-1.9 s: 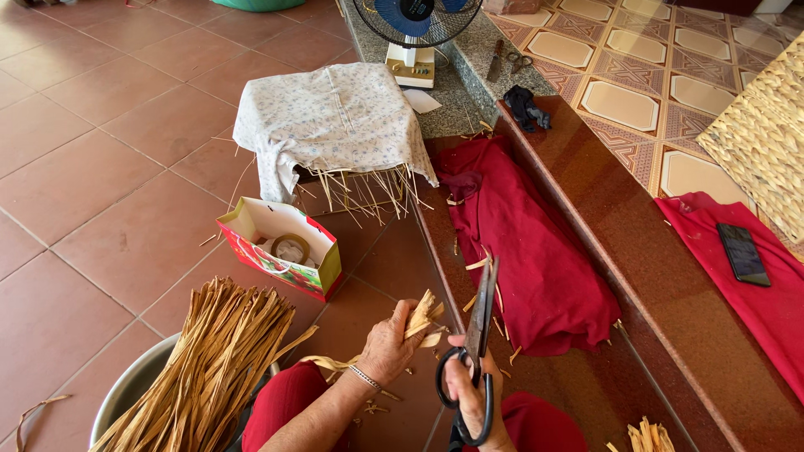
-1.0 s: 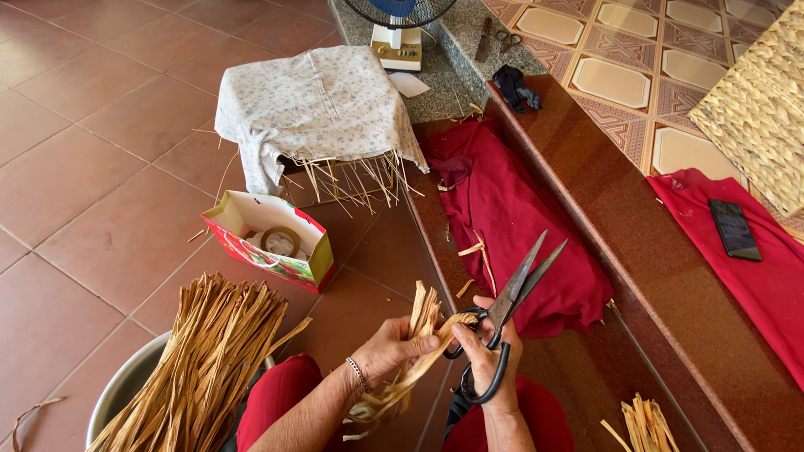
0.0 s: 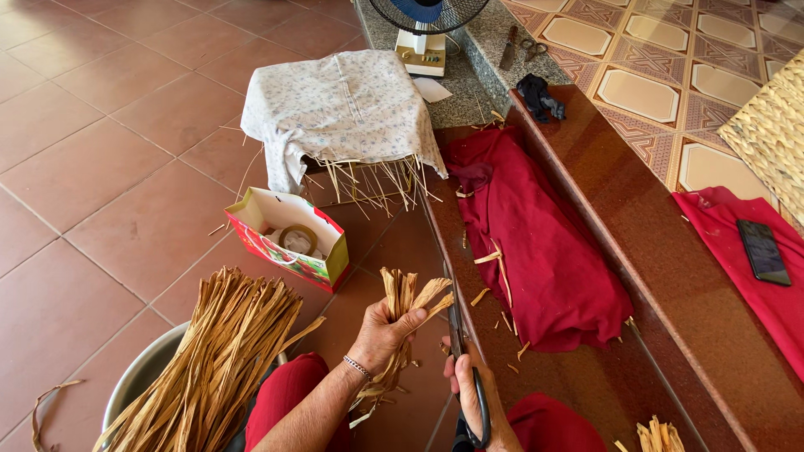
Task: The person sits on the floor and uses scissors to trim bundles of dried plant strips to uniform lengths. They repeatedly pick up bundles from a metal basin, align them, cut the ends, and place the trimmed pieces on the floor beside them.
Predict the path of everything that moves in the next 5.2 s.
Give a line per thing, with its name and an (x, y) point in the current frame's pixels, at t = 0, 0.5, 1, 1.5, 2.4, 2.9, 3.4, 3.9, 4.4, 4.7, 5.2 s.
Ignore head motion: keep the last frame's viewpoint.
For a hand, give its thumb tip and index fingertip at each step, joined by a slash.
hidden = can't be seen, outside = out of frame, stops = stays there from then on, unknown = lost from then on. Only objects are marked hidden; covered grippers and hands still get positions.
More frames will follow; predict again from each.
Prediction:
large black-handled scissors: (460, 350) (460, 350) (465, 345) (460, 346) (494, 342) (496, 350) (525, 374) stops
bundle of dried plant strips: (400, 329) (398, 326) (396, 325) (401, 330) (415, 357) (352, 320) (379, 309) (408, 319) (319, 339) (304, 382) (316, 420)
left hand: (423, 312)/(418, 316) (422, 313)/(416, 314) (418, 308)/(410, 314) (426, 318)/(420, 324) (446, 355)/(448, 351) (379, 292)/(382, 293) (416, 263)/(415, 286) (395, 227)/(412, 246) (124, 253)/(162, 254) (66, 367)/(107, 364) outside
right hand: (465, 352)/(445, 341) (471, 354)/(445, 357) (473, 353)/(456, 337) (466, 359)/(454, 352) (457, 354)/(472, 326) (485, 359)/(506, 340) (518, 390)/(535, 369) (400, 376)/(393, 353) (460, 401)/(446, 406) (460, 376)/(455, 374) (397, 379)/(398, 377)

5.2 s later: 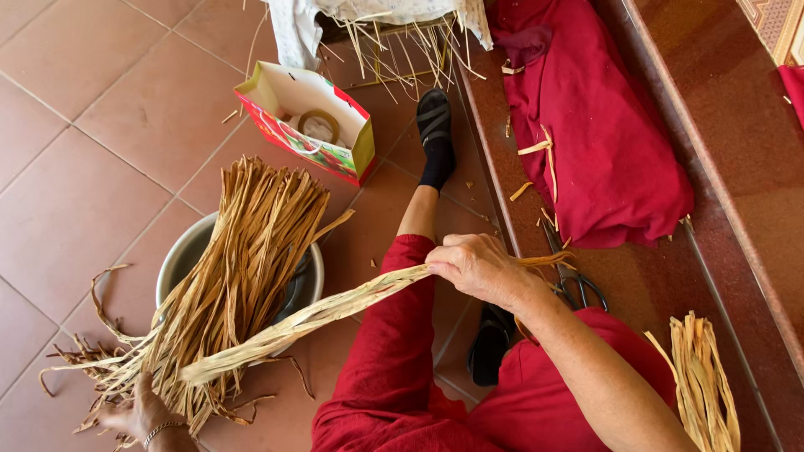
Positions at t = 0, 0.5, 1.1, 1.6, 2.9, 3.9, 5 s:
large black-handled scissors: (564, 271) (564, 271) (567, 274) (563, 279) (453, 322) (477, 312) (484, 324)
bundle of dried plant strips: (352, 303) (357, 303) (384, 298) (372, 292) (355, 284) (322, 320) (318, 332)
left hand: (135, 364)/(92, 389) (415, 296)/(418, 275) (401, 293)/(409, 280) (395, 290)/(397, 283) (370, 284)/(381, 281) (310, 338)/(325, 338) (314, 347)/(327, 346)
right hand: (431, 268)/(431, 266) (416, 282)/(415, 280) (558, 302)/(583, 278) (557, 309)/(583, 290) (467, 330)/(439, 330) (506, 339)/(457, 298) (518, 351)/(465, 315)

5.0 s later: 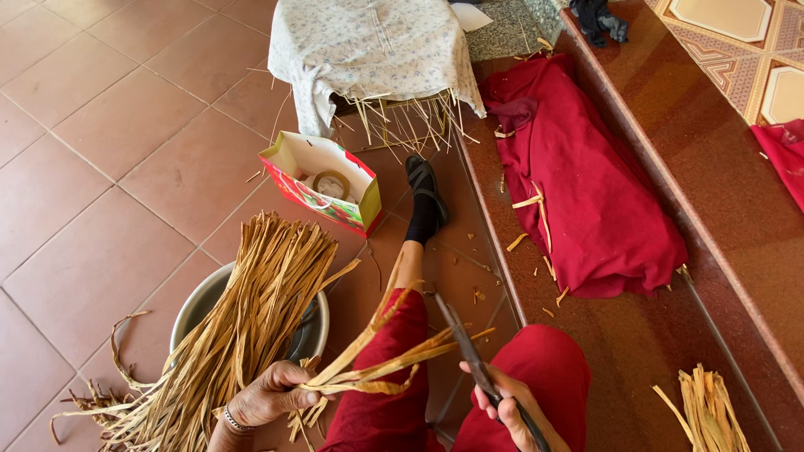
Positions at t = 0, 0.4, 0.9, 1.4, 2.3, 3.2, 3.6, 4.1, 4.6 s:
large black-handled scissors: (481, 374) (461, 376) (465, 375) (479, 372) (569, 323) (557, 334) (598, 353) stops
bundle of dried plant strips: (320, 382) (329, 391) (341, 397) (333, 393) (327, 351) (441, 327) (495, 359) (711, 431) outside
left hand: (315, 397)/(328, 397) (327, 403)/(336, 406) (338, 410)/(347, 410) (328, 406)/(337, 408) (325, 384)/(342, 349) (451, 339)/(461, 313) (500, 371)/(521, 344) (451, 354)/(465, 334) (435, 340)/(446, 334)
right hand: (517, 403)/(467, 367) (493, 404)/(448, 369) (484, 410)/(460, 358) (506, 395)/(463, 372) (572, 336)/(541, 329) (540, 353)/(554, 339) (452, 371)/(458, 349) outside outside

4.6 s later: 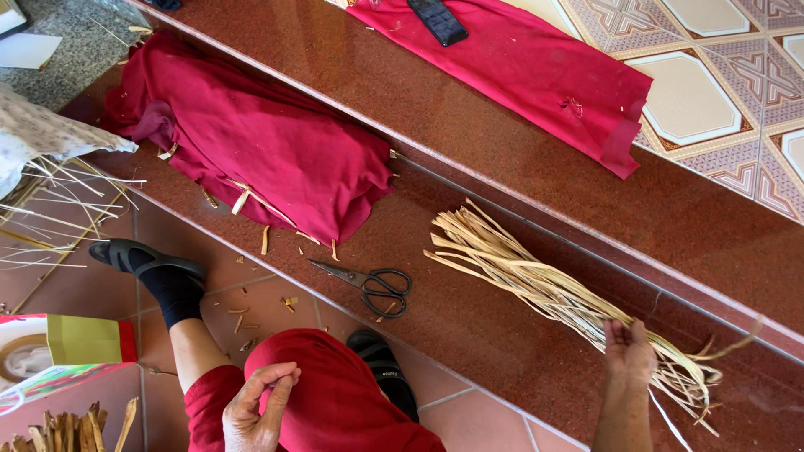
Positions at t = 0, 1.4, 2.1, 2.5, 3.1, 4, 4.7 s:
single knotted plant strip: (249, 193) (251, 189) (239, 202) (179, 281) (157, 411) (219, 389) (235, 411)
left hand: (288, 381)/(291, 367) (298, 360)/(300, 351) (308, 335)/(309, 329) (252, 329)/(256, 317) (232, 377)/(215, 369) (275, 376)/(261, 376) (278, 384)/(259, 390)
right hand: (645, 311)/(634, 310) (271, 187)/(277, 180) (257, 196)/(267, 190) (214, 268)/(209, 267) (255, 336)/(239, 327) (283, 350)/(293, 347) (290, 354)/(280, 356)

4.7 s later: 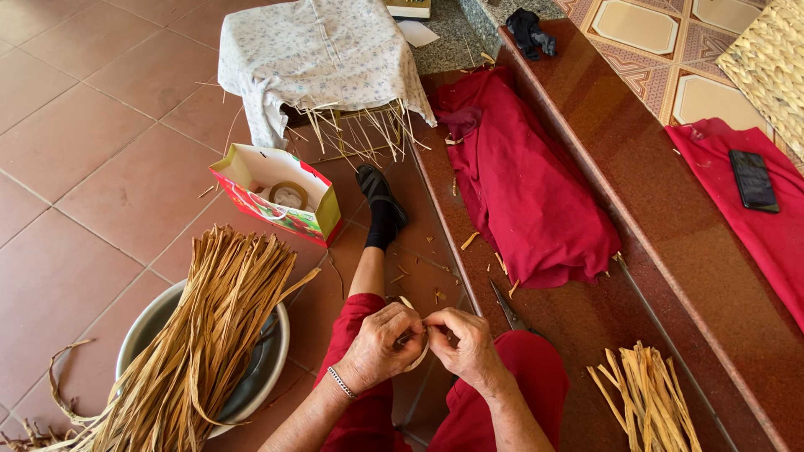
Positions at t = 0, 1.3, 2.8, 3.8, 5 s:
single knotted plant strip: (421, 331) (441, 318) (441, 323) (465, 319) (619, 429)
left hand: (418, 339)/(412, 331) (425, 335)/(422, 330) (428, 331)/(429, 336) (334, 288)/(347, 297) (473, 331)/(483, 331)
right hand: (434, 327)/(429, 322) (434, 320)/(439, 321) (462, 301)/(458, 293) (538, 300)/(544, 287) (581, 436)/(595, 438)

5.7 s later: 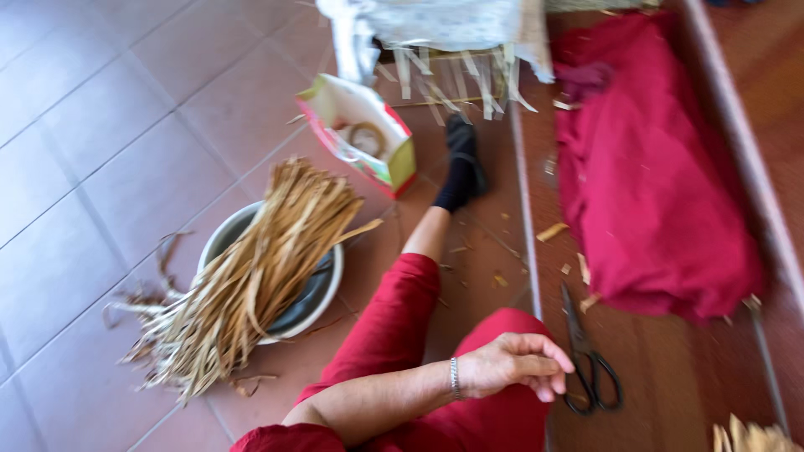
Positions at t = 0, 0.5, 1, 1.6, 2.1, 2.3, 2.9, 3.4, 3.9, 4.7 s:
bundle of dried plant strips: hidden hidden (268, 237) (269, 242) (358, 324) (404, 304) (414, 359) (424, 361) stops
left hand: (546, 360)/(558, 362) (310, 244)/(276, 227) (284, 238)/(270, 228) (277, 246)/(273, 247) (334, 338)/(334, 325) (269, 344)/(276, 334) (362, 374)/(357, 320) (458, 330)/(464, 338) (460, 336)/(468, 332) (458, 341)/(458, 330)

